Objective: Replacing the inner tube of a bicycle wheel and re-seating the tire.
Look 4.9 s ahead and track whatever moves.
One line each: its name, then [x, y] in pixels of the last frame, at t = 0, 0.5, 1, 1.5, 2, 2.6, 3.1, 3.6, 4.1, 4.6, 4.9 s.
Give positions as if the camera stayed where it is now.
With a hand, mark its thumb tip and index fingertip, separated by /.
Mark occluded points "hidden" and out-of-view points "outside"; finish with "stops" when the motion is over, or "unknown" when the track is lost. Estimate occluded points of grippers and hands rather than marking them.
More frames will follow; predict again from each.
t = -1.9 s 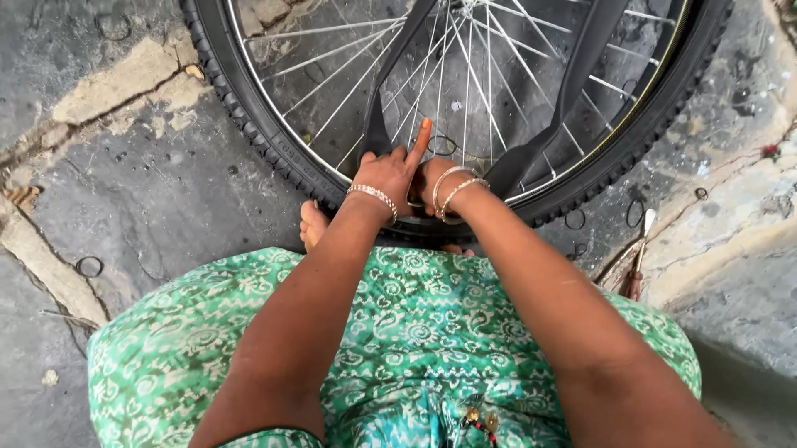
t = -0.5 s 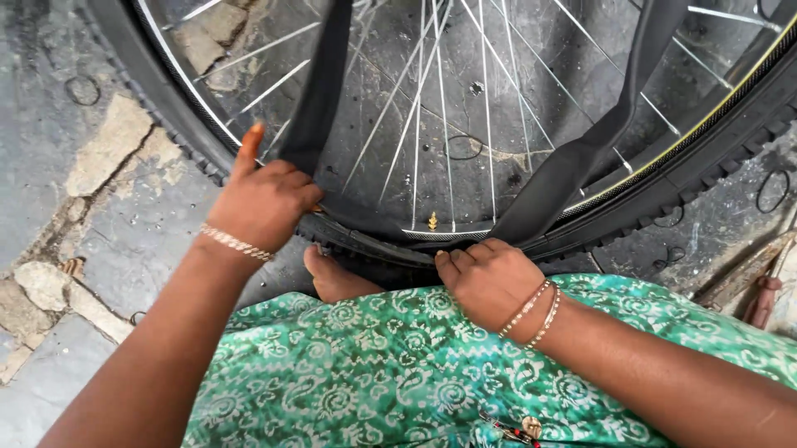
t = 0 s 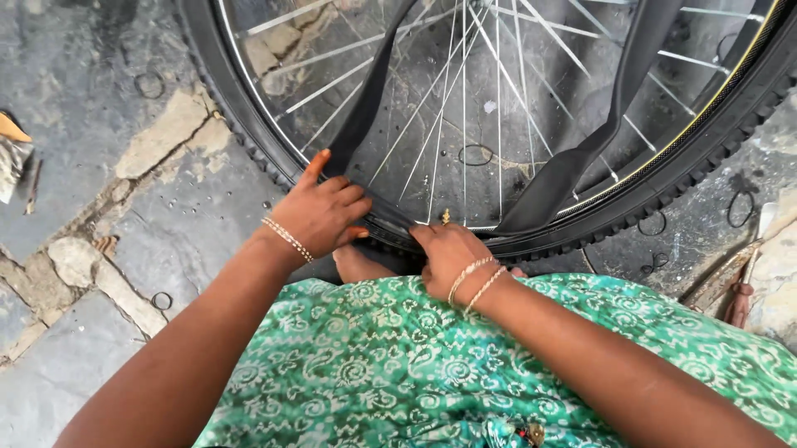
spoked bicycle wheel with black tire: [479, 87] [466, 78] [453, 83] [437, 67] [451, 74] [481, 67] [482, 58] [477, 71] [464, 74] [505, 46] [456, 36]
black rubber inner tube: [579, 159] [571, 149] [583, 130] [600, 106] [403, 87] [397, 94] [372, 71] [302, 101] [285, 112] [370, 61] [352, 59]
left hand: [361, 235]/[365, 203] [387, 227]/[348, 222] [367, 256]/[383, 213] [360, 244]/[377, 185] [334, 230]/[352, 208] [337, 228]/[348, 214] [384, 202]/[393, 193] [340, 215]/[309, 208] [314, 241]/[318, 202] [336, 219]/[357, 149] [362, 223]/[376, 182]
right hand: [430, 266]/[418, 230] [449, 264]/[425, 236] [487, 255]/[471, 227] [529, 227]/[525, 223] [411, 216]/[422, 201] [365, 238]/[370, 221] [381, 248]/[376, 234] [384, 249]/[370, 234] [377, 245]/[363, 230] [498, 232]/[476, 212] [445, 219]/[435, 183]

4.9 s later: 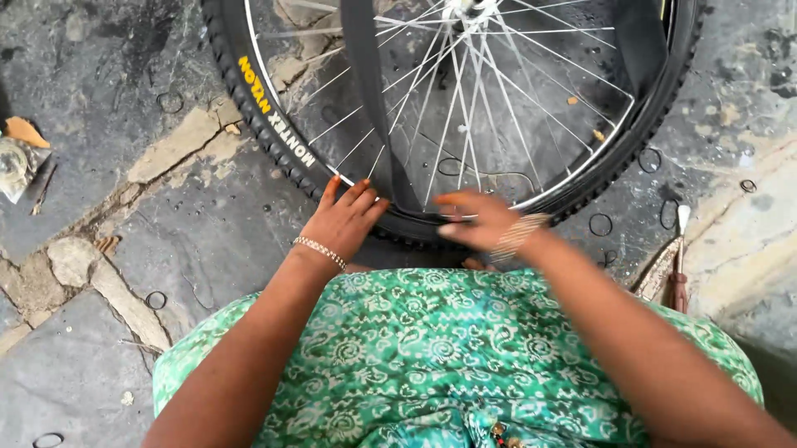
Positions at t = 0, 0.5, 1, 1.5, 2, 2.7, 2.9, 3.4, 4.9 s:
spoked bicycle wheel with black tire: [458, 81] [478, 85] [463, 98] [466, 92] [445, 92] [481, 92] [480, 92] [475, 90] [483, 81]
black rubber inner tube: [371, 93] [345, 102] [302, 113] [319, 91] [538, 110] [579, 123] [592, 135] [593, 124] [519, 220]
left hand: [368, 234]/[384, 198] [368, 227]/[385, 206] [352, 256]/[358, 232] [335, 223]/[345, 200] [373, 251]/[375, 178] [360, 237]/[372, 210] [355, 232]/[366, 217] [353, 239]/[364, 226] [315, 217]/[301, 149]
right hand: [443, 232]/[435, 202] [396, 247]/[389, 226] [404, 255]/[384, 232] [415, 229]/[407, 207] [504, 229]/[490, 194] [453, 221]/[437, 204] [444, 252]/[439, 236] [412, 262]/[440, 247] [534, 221]/[521, 211]

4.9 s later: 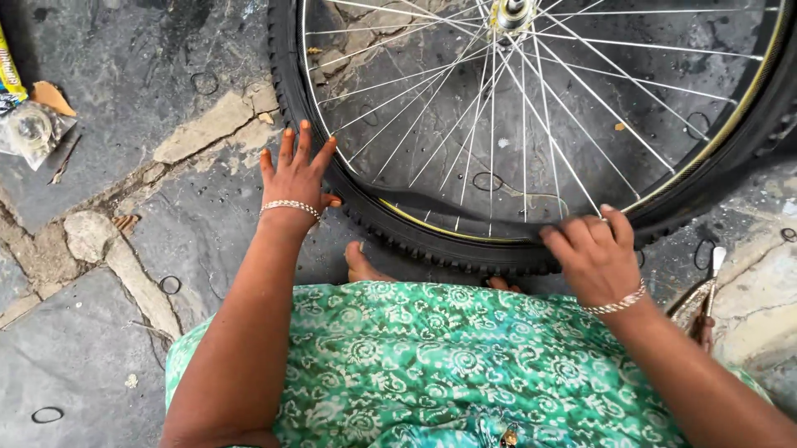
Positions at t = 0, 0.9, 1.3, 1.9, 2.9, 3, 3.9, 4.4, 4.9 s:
spoked bicycle wheel with black tire: [529, 87] [537, 88] [525, 100] [517, 124] [529, 110] [528, 110] [527, 114] [521, 107] [515, 101]
black rubber inner tube: [548, 231] [585, 209] [582, 207] [571, 229] [598, 211] [604, 217] [612, 208] [602, 210] [612, 203]
left hand: [338, 206]/[334, 136] [340, 150]/[284, 134] [341, 144]/[277, 132] [326, 150]/[297, 145] [406, 220]/[390, 206] [404, 228]/[383, 211] [409, 214]/[369, 216] [380, 214]/[368, 199] [389, 227]/[349, 219]
right hand: [564, 235]/[552, 223] [418, 207]/[414, 198] [417, 234]/[400, 217] [397, 260]/[383, 225] [435, 256]/[433, 234] [432, 255]/[433, 237] [407, 237]/[420, 250] [409, 235]/[415, 228] [385, 237]/[412, 255]

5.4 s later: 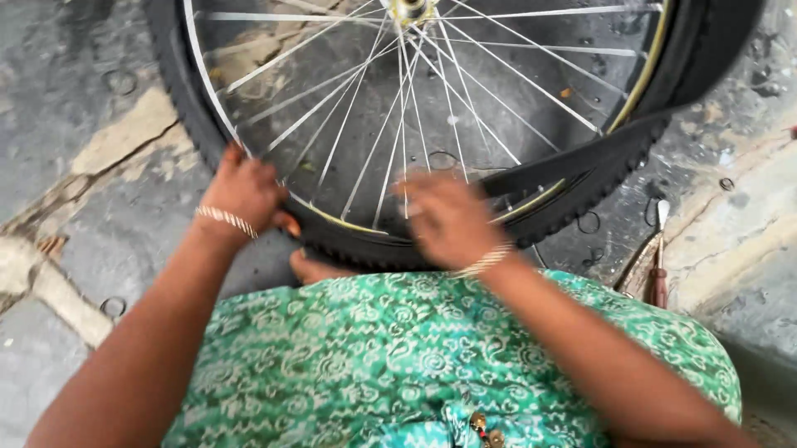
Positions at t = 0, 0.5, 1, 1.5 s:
spoked bicycle wheel with black tire: [421, 87] [429, 95] [414, 95] [430, 71]
black rubber inner tube: [598, 154] [589, 171] [578, 139] [581, 143]
left hand: [293, 233]/[276, 200] [367, 263]/[364, 229] [389, 279]/[348, 253] [326, 220]/[314, 204]
right hand: [409, 217]/[398, 191] [479, 238]/[461, 229] [422, 265]/[462, 253] [395, 252]/[404, 228]

